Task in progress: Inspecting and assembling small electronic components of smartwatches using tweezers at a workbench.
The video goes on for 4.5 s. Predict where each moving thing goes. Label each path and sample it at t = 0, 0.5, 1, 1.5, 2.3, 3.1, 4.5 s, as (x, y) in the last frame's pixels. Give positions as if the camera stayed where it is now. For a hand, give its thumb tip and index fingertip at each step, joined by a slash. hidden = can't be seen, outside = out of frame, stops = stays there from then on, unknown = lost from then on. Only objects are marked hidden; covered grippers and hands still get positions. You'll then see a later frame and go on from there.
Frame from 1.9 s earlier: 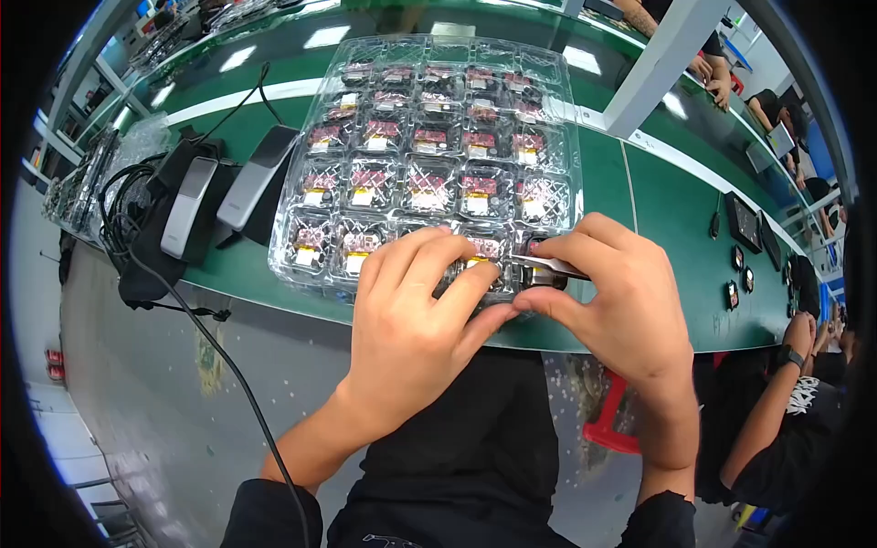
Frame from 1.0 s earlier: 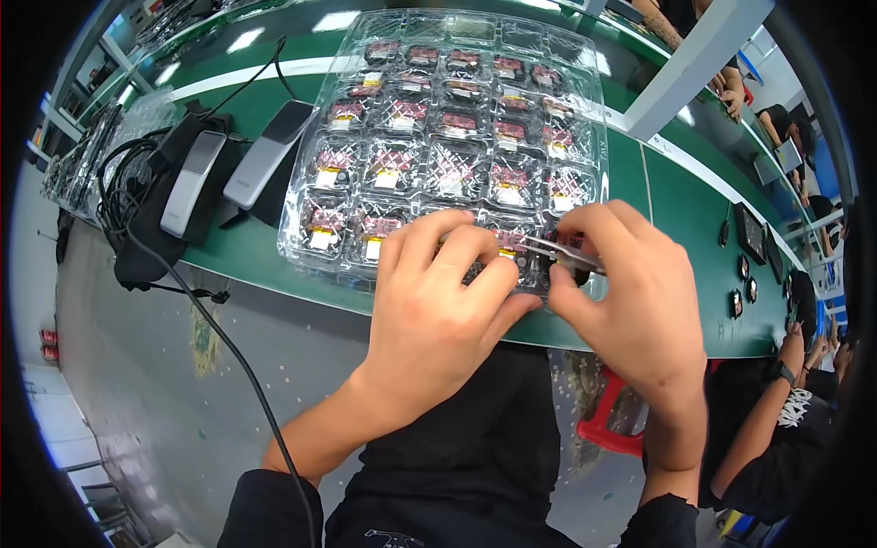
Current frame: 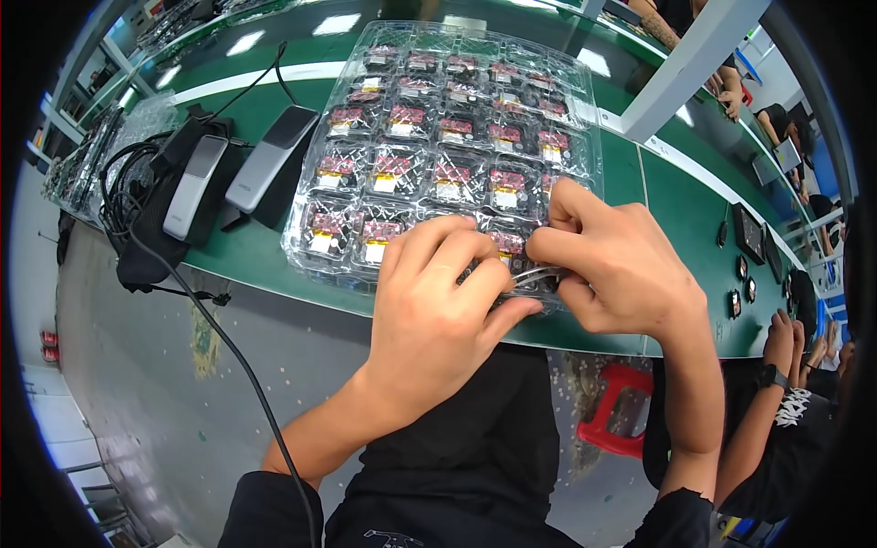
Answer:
metal tweezers: (537, 277) (578, 266) (605, 265) (569, 245) (648, 217) (606, 363) (561, 375)
open black smartwatch case: (560, 268) (564, 263) (577, 279) (560, 270) (603, 248) (553, 402) (539, 384)
left hand: (519, 311)/(499, 290) (518, 311)/(499, 287) (502, 306)/(492, 284) (485, 302)/(470, 279) (485, 302)/(477, 275) (559, 446)/(549, 363) (534, 426)/(535, 344)
right hand: (568, 274)/(553, 256) (596, 274)/(576, 258) (585, 266)/(579, 250) (566, 255)/(563, 248) (619, 242)/(612, 218) (569, 388)/(569, 343) (557, 382)/(572, 371)

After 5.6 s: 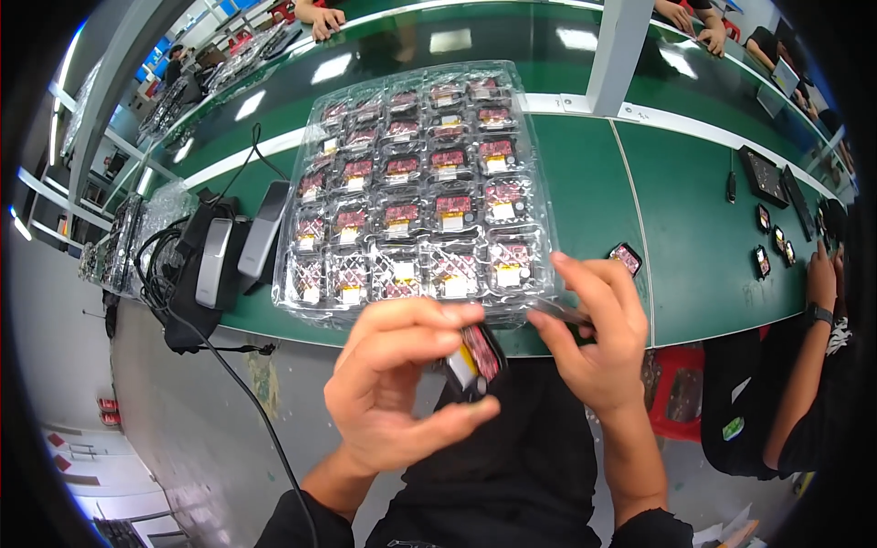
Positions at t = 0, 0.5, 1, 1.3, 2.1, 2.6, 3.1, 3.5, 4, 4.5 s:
metal tweezers: (562, 314) (544, 308) (556, 310) (558, 307) (568, 292) (565, 285) (563, 284) (622, 297) (636, 303) (603, 419)
clear plastic tray: (411, 189) (411, 189) (420, 169) (419, 163) (413, 172) (408, 173) (406, 180) (406, 181) (405, 197) (405, 197)
open black smartwatch case: (473, 360) (498, 262) (503, 254) (504, 254) (511, 250) (510, 249) (505, 251) (497, 268) stops
open black smartwatch case: (625, 259) (625, 259) (625, 259) (625, 259) (625, 259) (625, 259) (625, 259) (625, 259) (623, 272) (569, 376)
left hand: (495, 409)/(456, 337) (500, 307)/(490, 268) (489, 305)/(500, 271) (487, 317)/(500, 274) (497, 319)/(515, 266) (498, 314)/(514, 267) (504, 307)/(515, 265) (472, 322)/(456, 229) (480, 336)/(447, 263) (522, 395)/(537, 340)
right hand: (535, 312)/(552, 262) (521, 312)/(533, 265) (524, 315)/(532, 259) (519, 309)/(537, 235) (527, 302)/(542, 224) (527, 299)/(538, 224) (525, 295)/(534, 223) (579, 303)/(605, 237) (607, 299)/(638, 243) (550, 415)/(586, 336)

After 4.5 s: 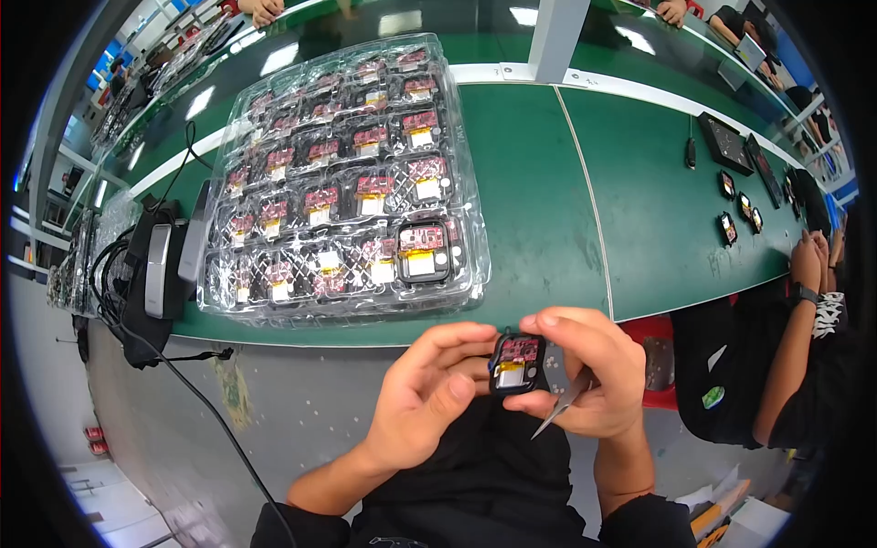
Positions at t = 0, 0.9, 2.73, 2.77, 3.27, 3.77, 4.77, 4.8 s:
metal tweezers: (560, 407) (531, 381) (504, 370) stops
open black smartwatch case: (517, 363) (478, 381) (465, 384) stops
left hand: (466, 387)/(482, 324) (499, 413)/(468, 345) (476, 429)/(456, 344) stops
right hand: (502, 404)/(533, 318) (491, 440)/(500, 366) (510, 373)/(509, 358) (509, 373)/(509, 358) (507, 374)/(508, 360) (509, 372)/(506, 359) (502, 375)/(507, 361) (502, 375)/(506, 361)

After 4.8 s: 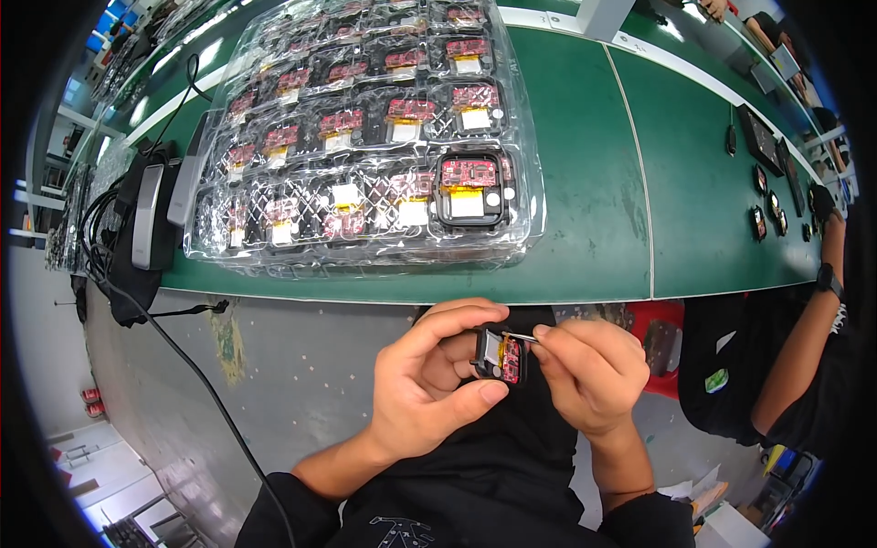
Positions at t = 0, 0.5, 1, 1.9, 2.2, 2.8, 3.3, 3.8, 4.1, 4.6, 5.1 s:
metal tweezers: (529, 338) (529, 347) (602, 177) hidden hidden (593, 169) (651, 174) (737, 206) (764, 177) (722, 180) (643, 187)
clear plastic tray: (355, 125) (355, 125) (355, 125) (341, 104) (341, 105) (353, 102) stops
open black smartwatch case: (500, 355) (500, 368) (499, 286) (458, 111) (452, 109) (459, 109) stops
open black smartwatch case: (758, 223) (758, 223) (758, 223) (758, 223) (758, 223) (758, 223) (758, 223) (718, 190) (726, 180) (708, 182) (600, 204)
open black smartwatch case: (759, 179) (759, 179) (759, 179) (759, 179) (759, 179) (759, 179) (759, 179) (759, 179) (759, 179) (734, 182) (647, 169)
open black smartwatch case: (773, 205) (773, 205) (773, 205) (773, 205) (773, 205) (773, 205) (773, 205) (773, 205) (760, 201) (730, 191) (683, 179)
open black smartwatch case: (781, 221) (781, 221) (781, 221) (781, 221) (781, 221) (781, 221) (781, 221) (781, 221) (776, 214) (766, 203) (703, 159)
left hand: (499, 394)/(493, 310) (496, 402)/(489, 314) (479, 279)/(488, 234) (391, 127)/(394, 85) (389, 127)/(392, 83) (391, 134)/(397, 88) (353, 122)/(331, 51) (540, 411)/(555, 387) (543, 426)/(565, 406) (548, 447)/(568, 429) (555, 453)/(574, 436)
right hand: (530, 344)/(540, 330) (536, 347)/(543, 327) (578, 225)/(600, 173) (507, 160)/(486, 123) (510, 165)/(482, 118) (599, 167)/(585, 99) (646, 202)/(654, 188) (729, 197)/(749, 195) (758, 175)/(770, 178) (735, 191)/(739, 175) (644, 189)/(661, 146)

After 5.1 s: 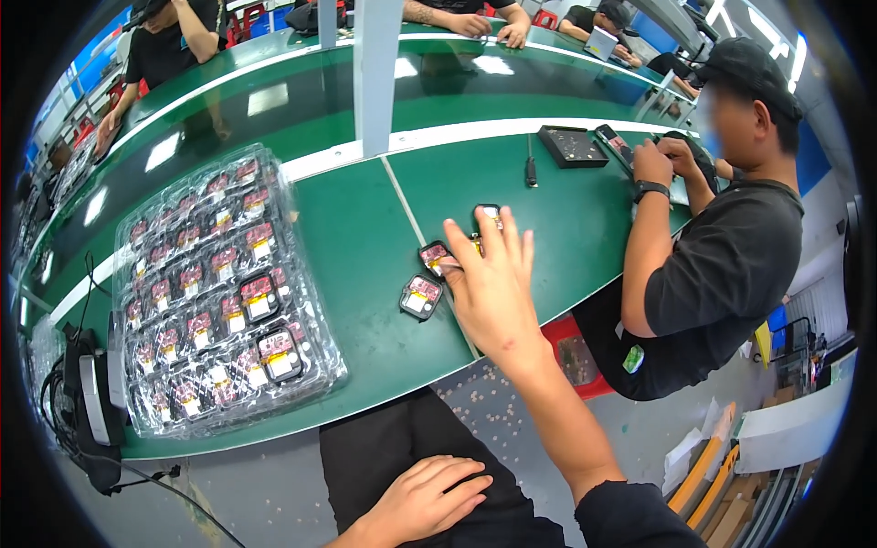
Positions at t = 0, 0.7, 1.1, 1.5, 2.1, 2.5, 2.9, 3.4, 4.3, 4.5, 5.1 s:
metal tweezers: (452, 266) (458, 389) (430, 419) (400, 405) (398, 402) (396, 403) (398, 408) (397, 408) (401, 408) stops
open black smartwatch case: (419, 297) (420, 362) (383, 423) (369, 421) (367, 421) (369, 424) stops
open black smartwatch case: (476, 247) (439, 276) stops
left hand: (482, 499)/(488, 481) (416, 437)/(394, 419) (406, 442)/(357, 400) (385, 452)/(342, 391) (384, 449)/(341, 389) (386, 451)/(344, 392) (383, 452)/(343, 392) (383, 452)/(344, 392) (388, 450)/(348, 391) (385, 450)/(348, 390) (392, 453)/(351, 393)
right hand: (455, 266)/(455, 224) (411, 391)/(421, 351) (391, 460)/(393, 404) (413, 410)/(396, 387) (415, 406)/(401, 391) (416, 408)/(400, 394) (409, 414)/(401, 399) (410, 413)/(399, 397) (412, 411)/(404, 399) stops

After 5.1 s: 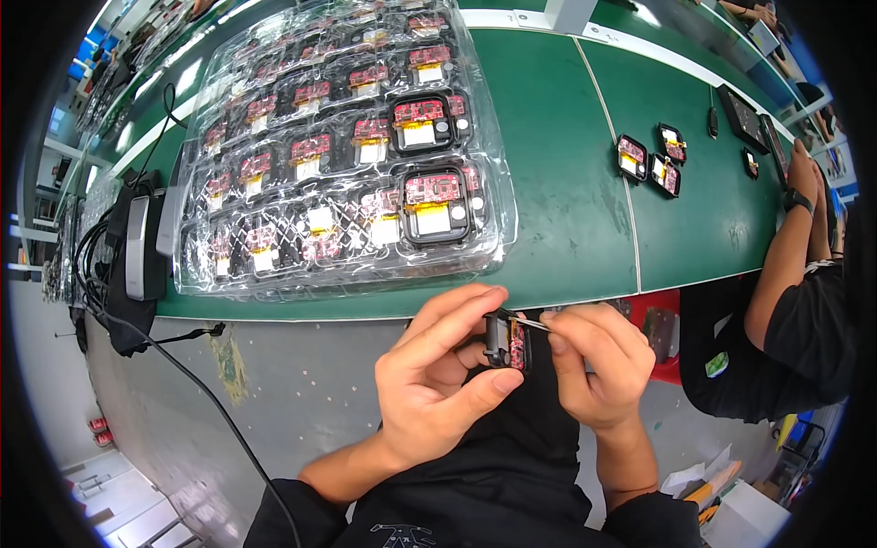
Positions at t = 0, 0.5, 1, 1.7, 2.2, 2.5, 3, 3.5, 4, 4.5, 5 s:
metal tweezers: (536, 325) (536, 313) (630, 198) (668, 293) (608, 317) (575, 310) (571, 312) (567, 315) (567, 315) (570, 315) (574, 314)
open black smartwatch case: (507, 341) (522, 328) (576, 299) (578, 215) (578, 223) stops
open black smartwatch case: (630, 156) (630, 156) (630, 156) (644, 252) (563, 315) (551, 331) (547, 330) (550, 332) (549, 334) (557, 333) (564, 334)
left hand: (516, 379)/(493, 288) (526, 364)/(504, 282) (571, 343)/(586, 316) (598, 302)/(617, 251) (576, 354)/(554, 277) (563, 382)/(536, 283) (562, 377)/(538, 279) (562, 375)/(541, 283) (560, 376)/(539, 283) (565, 376)/(543, 279) (564, 371)/(549, 279)
right hand: (546, 333)/(548, 318) (553, 322)/(555, 305) (635, 198)/(648, 176) (625, 277)/(654, 277) (565, 358)/(593, 264) (570, 322)/(588, 291) (571, 322)/(582, 299) (571, 319)/(580, 297) (581, 320)/(585, 299) (576, 324)/(582, 303) (583, 320)/(589, 303)

